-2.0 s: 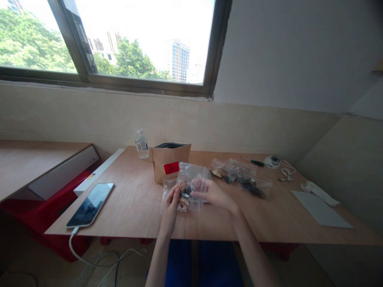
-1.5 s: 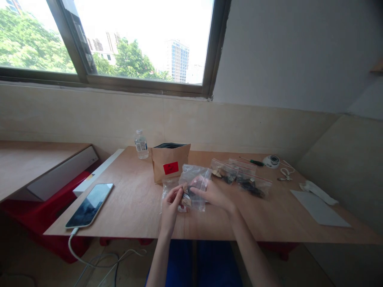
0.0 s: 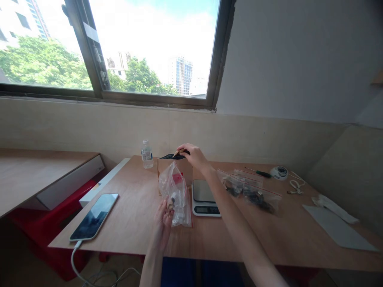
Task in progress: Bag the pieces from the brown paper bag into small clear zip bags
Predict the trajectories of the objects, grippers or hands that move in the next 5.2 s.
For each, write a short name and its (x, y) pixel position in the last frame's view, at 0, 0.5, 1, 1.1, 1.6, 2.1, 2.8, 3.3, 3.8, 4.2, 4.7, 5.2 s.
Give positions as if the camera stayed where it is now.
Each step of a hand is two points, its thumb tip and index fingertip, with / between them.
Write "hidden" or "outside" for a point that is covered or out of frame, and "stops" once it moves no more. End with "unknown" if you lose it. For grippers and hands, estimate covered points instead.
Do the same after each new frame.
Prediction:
clear zip bag: (173, 183) (173, 185) (169, 182) (170, 182) (176, 182) (185, 186) (192, 193) (191, 197) (182, 199) (179, 198) (174, 197) (190, 205)
dark dried piece: hidden (190, 199) (191, 200) (191, 200) (182, 151) hidden hidden hidden hidden hidden hidden hidden
brown dried slice: hidden hidden hidden hidden hidden hidden hidden (195, 203) (191, 155) (190, 172) (189, 192) (189, 192)
left hand: (167, 203)/(168, 197) (169, 205)/(168, 199) (168, 205)/(166, 196) (169, 205)/(166, 195) (175, 204)/(171, 195) (184, 206)/(179, 194) (184, 205)/(181, 202) (182, 206)/(179, 197) (172, 206)/(171, 202) (168, 206)/(167, 202) (161, 206)/(159, 202) (174, 216)/(176, 202)
right hand: (182, 153)/(176, 152) (184, 156)/(177, 154) (191, 202)/(187, 200) (191, 201)/(187, 200) (183, 154)/(181, 151) (197, 189)/(193, 190) (189, 194)/(184, 198) (196, 201)/(192, 195) (190, 158)/(188, 153) (200, 176)/(197, 172) (198, 194)/(192, 192) (200, 189)/(195, 192)

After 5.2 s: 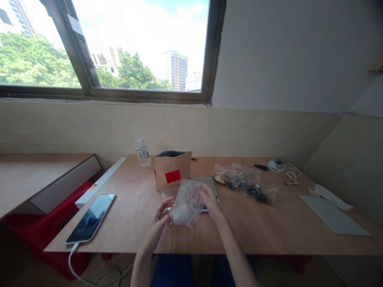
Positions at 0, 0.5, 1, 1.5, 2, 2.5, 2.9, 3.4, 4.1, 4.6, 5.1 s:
clear zip bag: (187, 203) (163, 205) (170, 200) (176, 204) stops
clear zip bag with pale and dark pieces: (225, 176) (225, 176) (225, 176) (225, 176) (225, 176) (225, 176) (225, 176) (224, 177) (224, 174) (194, 199) (199, 200)
left hand: (172, 214)/(173, 200) (163, 201)/(159, 196) (173, 202)/(173, 191) (181, 211)/(182, 199) (179, 211)/(181, 199) (179, 211)/(181, 199) (179, 211)/(181, 200) (176, 211)/(183, 204) (207, 206)/(212, 205) (203, 201)/(202, 210) (204, 204)/(209, 205)
right hand: (197, 185)/(192, 189) (187, 187)/(182, 186) (187, 184)/(184, 186) (180, 147)/(176, 145) (190, 161)/(190, 157) (194, 157)/(192, 157) (182, 146)/(178, 141) (227, 175)/(228, 174) (220, 182)/(221, 185) (204, 208)/(199, 209) (210, 210)/(205, 209)

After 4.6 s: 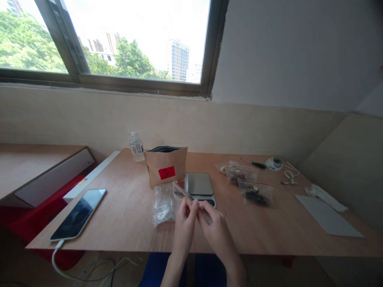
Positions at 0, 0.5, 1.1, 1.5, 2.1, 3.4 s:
clear zip bag with pale and dark pieces: (187, 200) (192, 201) (193, 201) (194, 203) (191, 207) (198, 208)
left hand: (196, 201)/(195, 210) (197, 205)/(203, 205) (199, 207)/(202, 214) (197, 206)/(198, 217) (199, 211)/(201, 219) (201, 209)/(200, 221)
right hand: (197, 209)/(192, 211) (203, 212)/(198, 210) (203, 211)/(198, 214) (205, 210)/(197, 213) (200, 216)/(200, 219) (209, 209)/(206, 213)

